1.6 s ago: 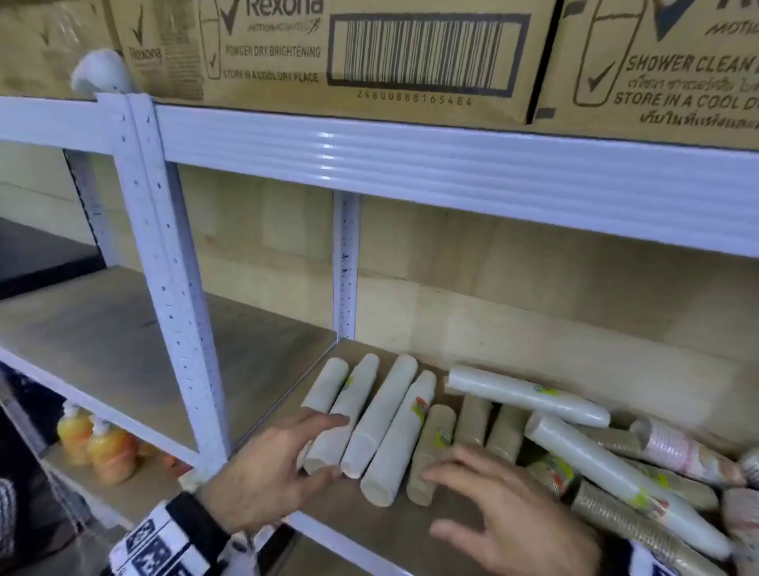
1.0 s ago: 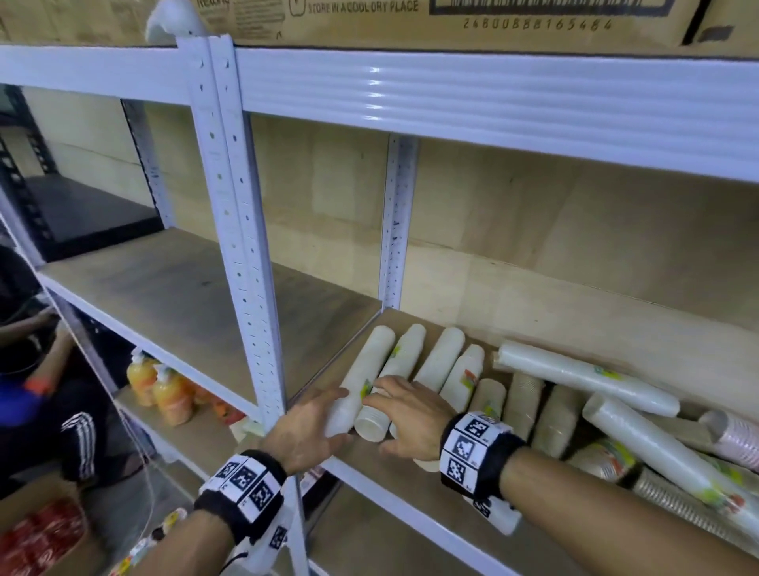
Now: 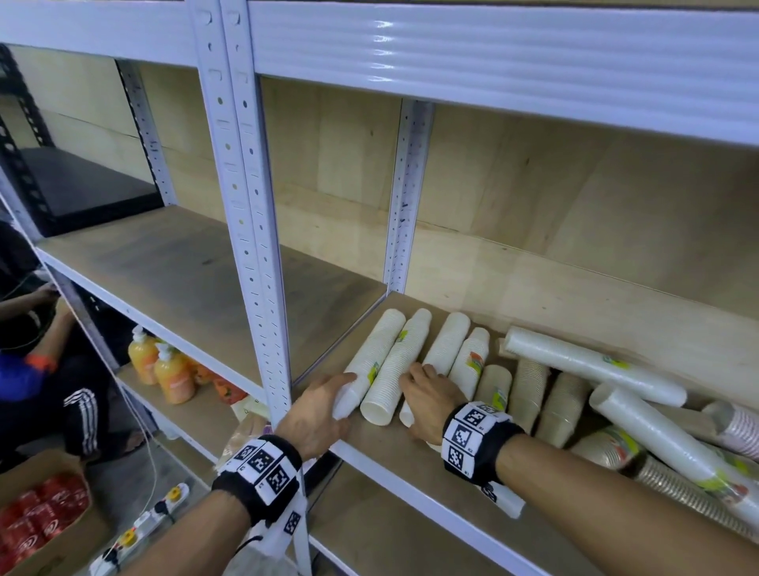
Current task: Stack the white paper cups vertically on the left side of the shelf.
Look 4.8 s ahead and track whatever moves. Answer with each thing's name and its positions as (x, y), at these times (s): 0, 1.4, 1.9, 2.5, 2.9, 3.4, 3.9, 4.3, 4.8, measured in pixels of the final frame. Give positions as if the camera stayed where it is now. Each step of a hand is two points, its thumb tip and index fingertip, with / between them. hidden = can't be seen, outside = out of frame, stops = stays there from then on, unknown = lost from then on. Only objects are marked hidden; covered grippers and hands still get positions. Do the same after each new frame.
white paper cup stack: (369, 361) (409, 276) (399, 264) (404, 260) (407, 258) (408, 256) (391, 258) stops
white paper cup stack: (439, 360) (444, 257) (425, 274) (426, 272) (427, 274) (428, 274) (425, 279) stops
left hand: (346, 421)/(355, 373) (405, 241)/(409, 218) (407, 222)/(413, 204) (413, 215)/(414, 207) (413, 216)/(417, 206) (415, 217)/(420, 208) (420, 206)/(417, 188) (447, 225)/(444, 212) (440, 344)/(433, 322)
right hand: (412, 421)/(405, 382) (457, 207)/(458, 199) (433, 226)/(435, 228) (428, 225)/(424, 207) (432, 225)/(427, 206) (434, 223)/(436, 205) (450, 233)/(470, 206) (478, 273)/(503, 253) (453, 358)/(485, 342)

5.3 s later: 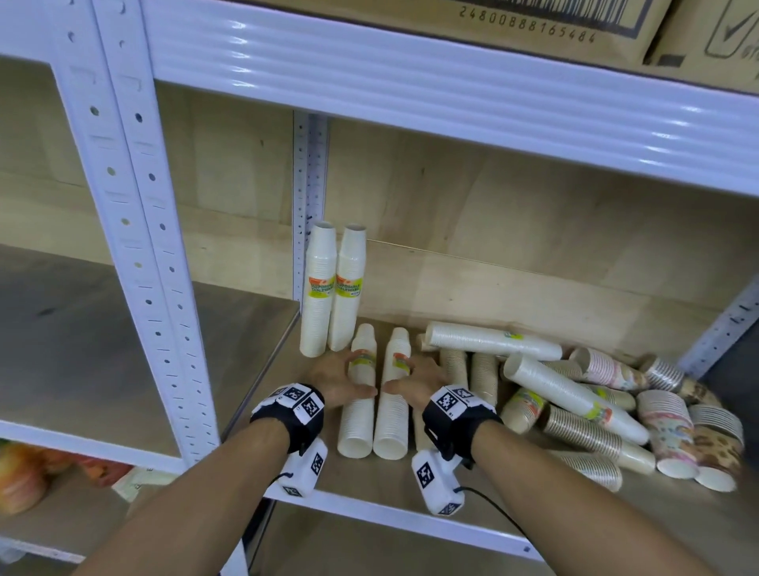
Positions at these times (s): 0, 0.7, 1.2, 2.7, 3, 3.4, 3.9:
white paper cup stack: (359, 392) (357, 391) (373, 363) (388, 341) (388, 340) (367, 317) (325, 310)
white paper cup stack: (394, 393) (388, 392) (404, 366) (422, 344) (422, 342) (402, 315) (360, 307)
left hand: (379, 390)/(361, 355) (374, 391)/(364, 364) (385, 383)/(379, 359) (398, 285)/(403, 260) (404, 284)/(400, 263) (380, 259)/(377, 239) (329, 256)/(324, 235)
right hand: (378, 389)/(400, 367) (371, 392)/(389, 392) (389, 388)/(394, 379) (423, 290)/(421, 264) (418, 286)/(422, 269) (397, 261)/(402, 245) (349, 257)/(355, 237)

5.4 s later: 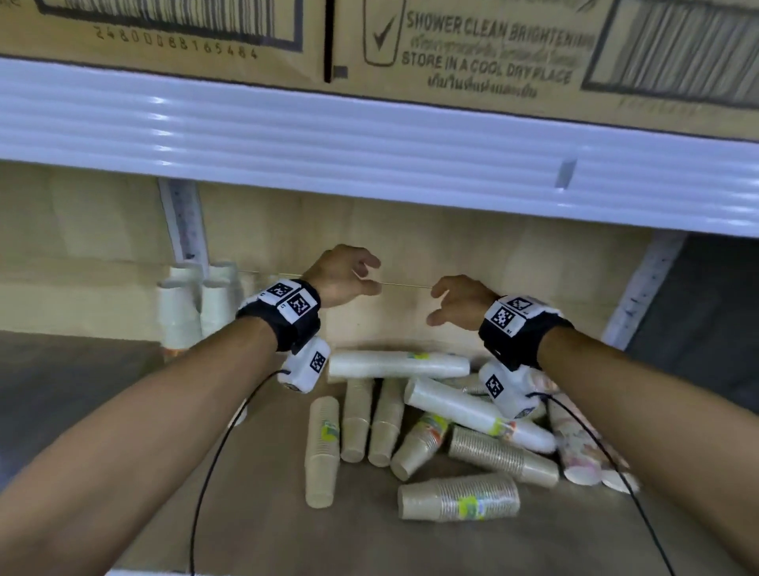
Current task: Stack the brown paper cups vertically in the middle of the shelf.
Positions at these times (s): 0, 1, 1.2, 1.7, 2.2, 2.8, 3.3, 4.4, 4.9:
white paper cup stack: (398, 365) (412, 362) (412, 361) (413, 361) (404, 328) (316, 313) (217, 360) (170, 398) (171, 396)
white paper cup stack: (479, 414) (475, 413) (474, 412) (476, 414) (480, 381) (384, 319) (259, 357) (220, 383) (221, 383)
left hand: (384, 286)/(381, 267) (411, 374)/(417, 357) (407, 374)/(414, 355) (409, 378)/(413, 350) (406, 350)/(403, 320) (333, 325)/(312, 294) (237, 374)/(217, 324) (179, 320)/(176, 287) (182, 316)/(189, 297)
right hand: (425, 322)/(430, 298) (516, 442)/(507, 414) (517, 440)/(508, 418) (516, 438)/(507, 415) (502, 376)/(499, 358) (386, 278)/(387, 247) (249, 304)/(244, 268) (207, 325)/(207, 299) (209, 326)/(210, 297)

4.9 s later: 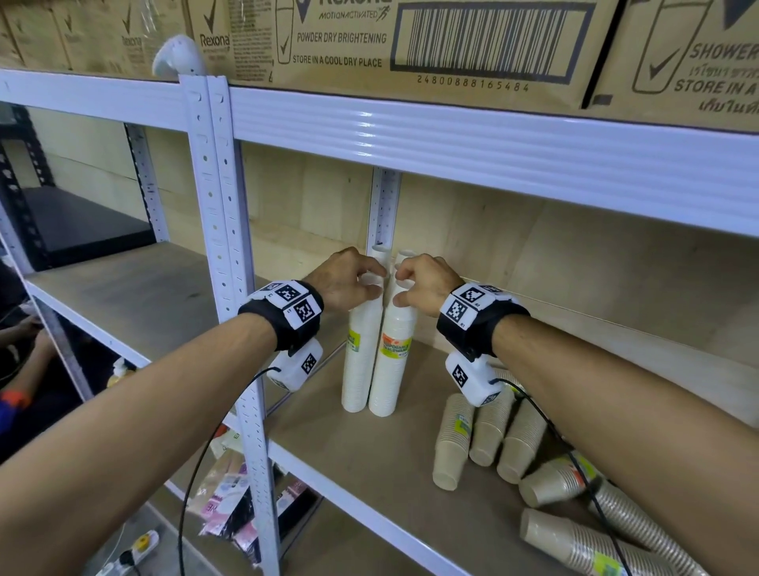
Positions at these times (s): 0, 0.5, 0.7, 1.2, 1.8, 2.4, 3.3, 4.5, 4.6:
white paper cup stack: (393, 347) (393, 347) (393, 347) (393, 346) (414, 305) stops
brown paper cup stack: (453, 442) (453, 442) (453, 442) (453, 442) (453, 442) (453, 442) (455, 439) (445, 363) (443, 362)
brown paper cup stack: (591, 549) (591, 549) (591, 549) (591, 549) (591, 549) (591, 549) (574, 547) (489, 384) (490, 367)
left hand: (379, 286)/(385, 273) (378, 288)/(383, 270) (380, 287)/(377, 276) (377, 286)/(376, 276) (440, 271)/(440, 250) (490, 418)/(484, 391) (464, 472)/(454, 414) (456, 328)/(466, 319) (451, 325)/(461, 315)
right hand: (395, 299)/(399, 277) (396, 300)/(401, 279) (394, 300)/(399, 278) (394, 299)/(398, 278) (450, 325)/(452, 294) (529, 485)/(528, 447) (537, 562)/(531, 513) (493, 362)/(497, 340) (489, 348)/(494, 327)

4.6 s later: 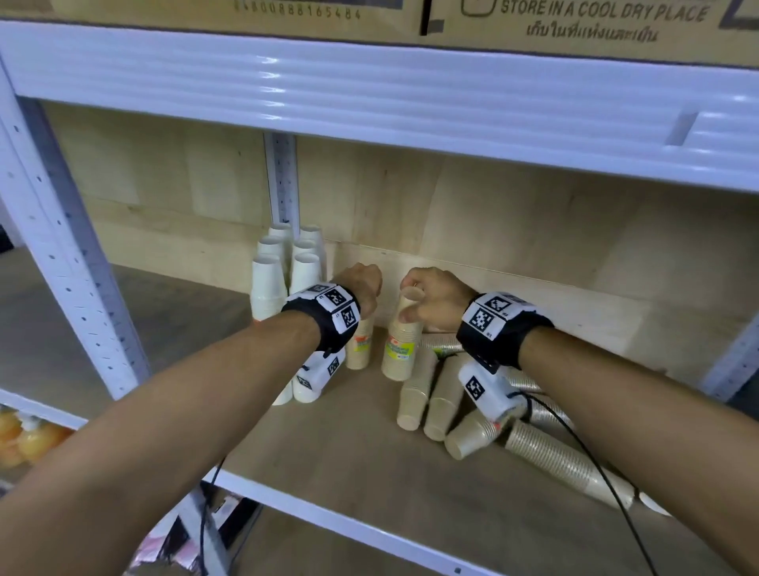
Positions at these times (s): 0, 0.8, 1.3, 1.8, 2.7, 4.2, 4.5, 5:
brown paper cup stack: (403, 335) (384, 329) (386, 326) (386, 322) hidden (406, 340) stops
brown paper cup stack: (416, 391) (416, 391) (416, 391) (416, 391) (416, 391) (425, 383) (424, 380) (417, 371)
brown paper cup stack: (477, 432) (477, 432) (477, 432) (477, 432) (477, 432) (485, 424) (487, 421) (497, 372)
left hand: (364, 298)/(373, 287) (363, 304)/(367, 294) (359, 299)/(361, 291) (359, 301)/(362, 290) (412, 282)/(407, 252) (424, 417)/(410, 373) (419, 411)/(409, 369) (417, 351)/(410, 339)
right hand: (399, 317)/(403, 294) (379, 316)/(381, 301) (376, 307)/(379, 296) (374, 302)/(380, 291) (408, 319)/(407, 295) (461, 452)/(448, 424) (460, 441)/(449, 416) (482, 361)/(487, 343)

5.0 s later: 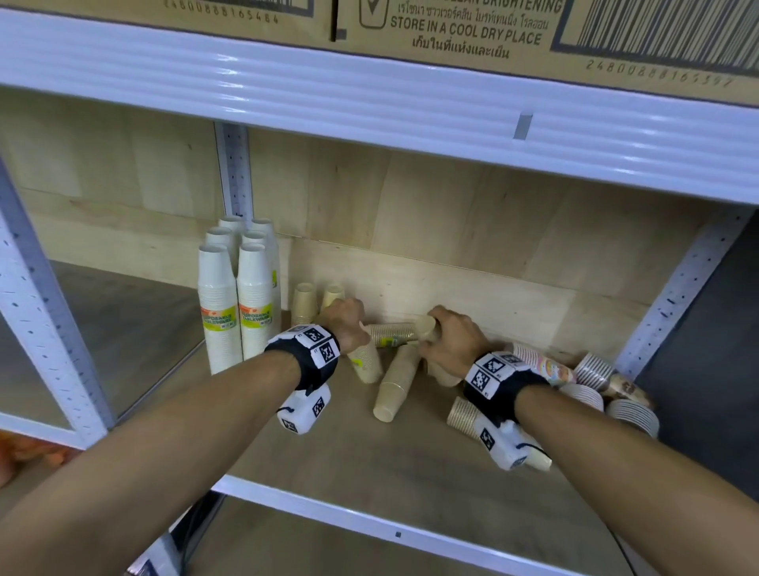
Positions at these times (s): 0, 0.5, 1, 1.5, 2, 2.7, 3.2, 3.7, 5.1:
brown paper cup stack: (362, 354) (337, 358) (328, 375) (330, 375) (332, 374) (334, 375) (311, 349) (298, 342) (297, 326)
brown paper cup stack: (436, 353) (377, 343) (362, 373) (364, 371) (364, 370) (365, 373) (345, 353) (327, 340) (327, 320)
left hand: (364, 337)/(358, 326) (348, 328)/(350, 317) (343, 347)/(348, 328) (344, 346)/(348, 327) (347, 344)/(354, 322) (345, 342)/(353, 328) (322, 315)/(328, 306) (314, 295)/(317, 293) (406, 363)/(398, 339)
right hand: (423, 344)/(428, 327) (375, 319)/(384, 303) (363, 347)/(365, 323) (368, 337)/(360, 324) (368, 337)/(355, 319) (368, 341)/(361, 335) (345, 322)/(345, 312) (328, 314)/(325, 309) (477, 379)/(481, 359)

